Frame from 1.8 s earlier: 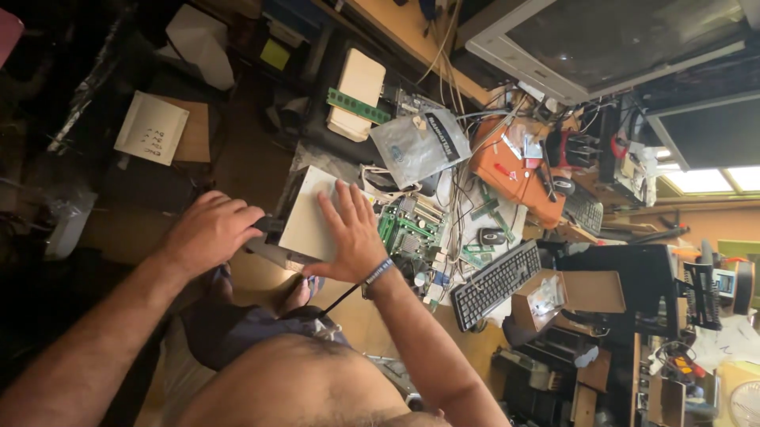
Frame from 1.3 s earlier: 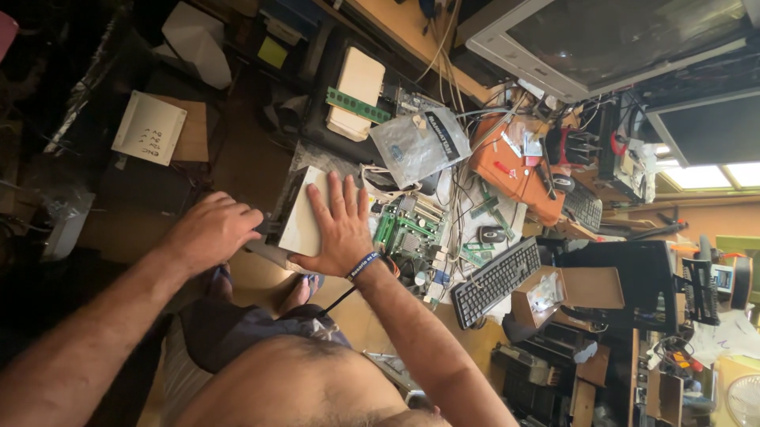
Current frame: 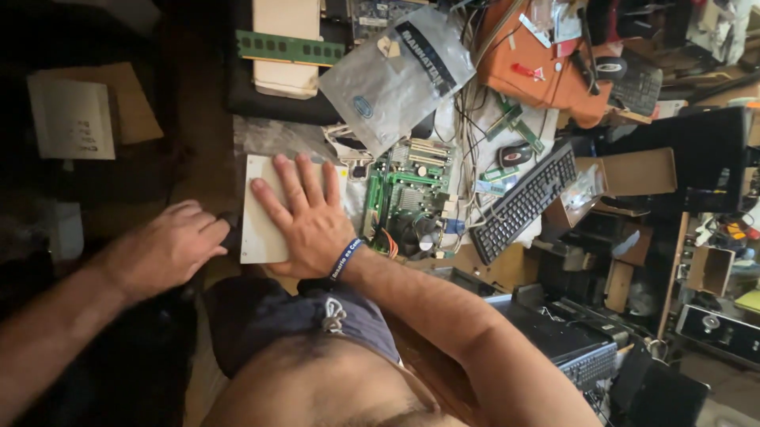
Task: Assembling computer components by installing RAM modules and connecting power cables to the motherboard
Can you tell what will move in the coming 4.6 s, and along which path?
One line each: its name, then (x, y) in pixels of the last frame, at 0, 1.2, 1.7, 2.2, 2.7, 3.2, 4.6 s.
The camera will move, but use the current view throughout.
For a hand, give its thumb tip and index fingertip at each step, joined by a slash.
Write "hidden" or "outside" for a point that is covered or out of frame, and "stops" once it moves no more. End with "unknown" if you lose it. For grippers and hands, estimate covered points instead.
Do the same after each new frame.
right hand: (261, 267)/(255, 181) (265, 266)/(254, 180) (432, 246)/(442, 217) (492, 207)/(500, 212) (492, 211)/(495, 209) (504, 209)/(503, 206) (502, 249)/(513, 244)

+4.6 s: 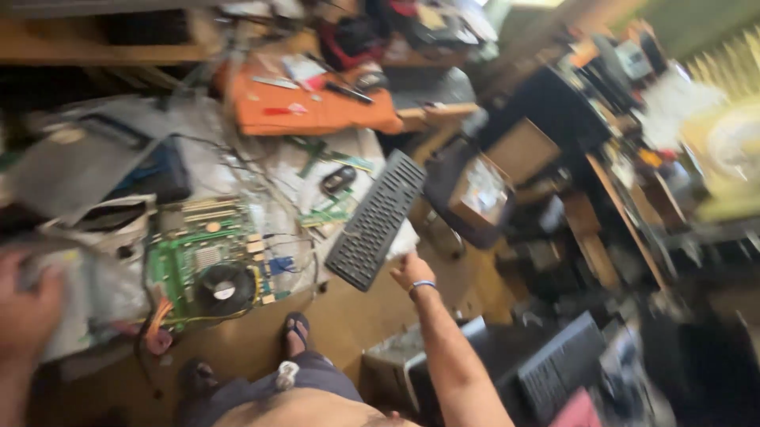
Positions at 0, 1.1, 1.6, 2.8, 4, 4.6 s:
left hand: (50, 272)/(26, 253) (61, 277)/(11, 267) (68, 276)/(19, 265) (64, 273)/(14, 261) stops
right hand: (391, 272)/(404, 262) (387, 263)/(380, 251) (390, 257)/(385, 248) stops

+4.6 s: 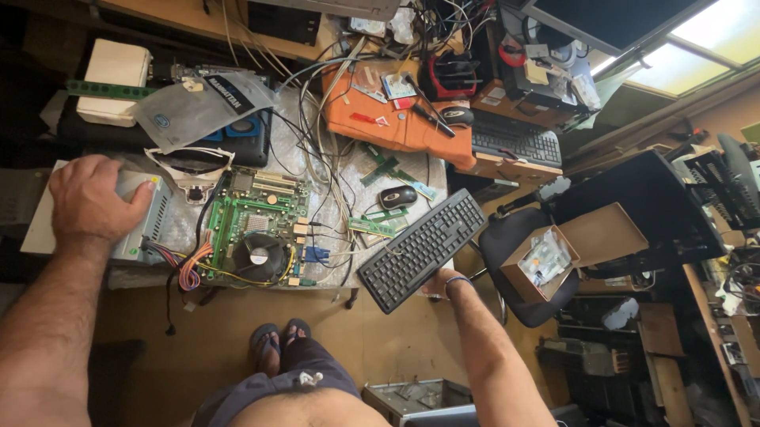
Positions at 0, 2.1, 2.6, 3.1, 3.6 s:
right hand: (425, 292)/(425, 277) (368, 355)/(378, 364) (348, 372)/(358, 381) stops

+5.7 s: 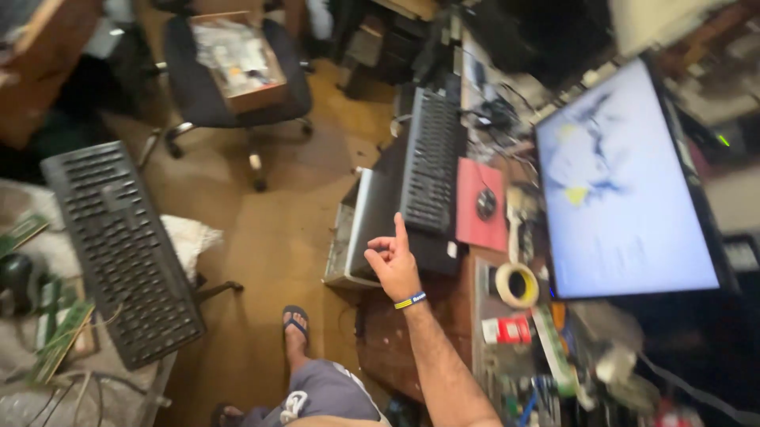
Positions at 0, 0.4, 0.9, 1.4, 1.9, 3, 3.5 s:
left hand: (73, 411)/(48, 392) outside outside outside outside outside outside
right hand: (370, 254)/(400, 217) (259, 226)/(261, 170) (63, 354)/(29, 355) outside outside outside (90, 420)/(71, 412)

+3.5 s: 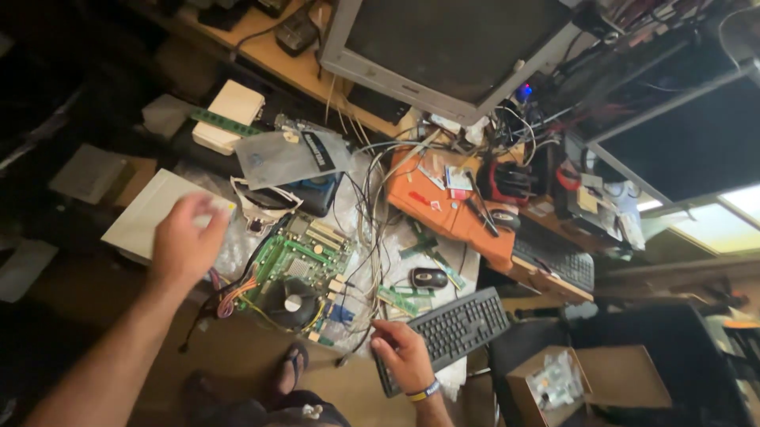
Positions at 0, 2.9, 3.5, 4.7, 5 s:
graphics card: (294, 123) (304, 125) (322, 124) (353, 339) (411, 383)
right hand: (373, 339)/(374, 322) (333, 156)/(339, 134) (341, 167)/(352, 147) (355, 368)/(366, 340) (407, 395)/(418, 382)

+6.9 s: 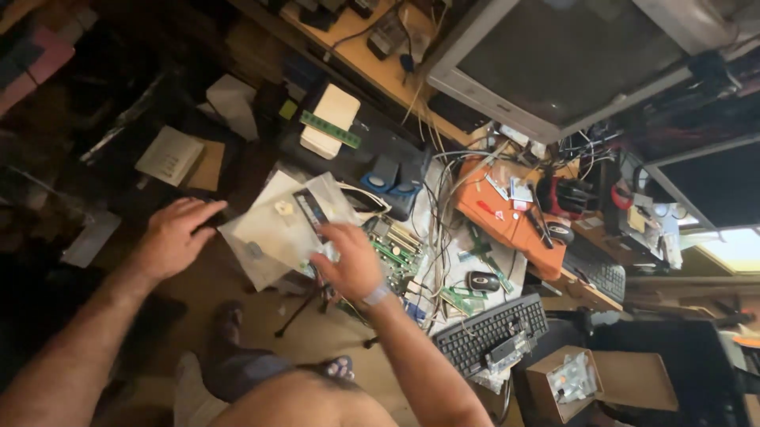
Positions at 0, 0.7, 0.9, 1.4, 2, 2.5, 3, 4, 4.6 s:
black power cord plug: hidden (232, 222) (229, 222) (227, 220) (224, 217) (219, 224) (234, 171) (306, 237) (280, 222)
left hand: (209, 230)/(221, 203) (220, 233)/(219, 222) (220, 231)/(217, 221) (215, 227)/(212, 219) (217, 225)/(213, 217) (214, 230)/(209, 222) (234, 187)/(233, 163) (301, 241)/(319, 228) (277, 237)/(284, 194)
right hand: (312, 255)/(319, 232) (236, 218)/(256, 181) (235, 221)/(255, 181) (231, 226)/(254, 183) (227, 230)/(252, 185) (226, 232)/(252, 186) (239, 226)/(261, 177) (449, 354)/(451, 343) (228, 268)/(237, 241)

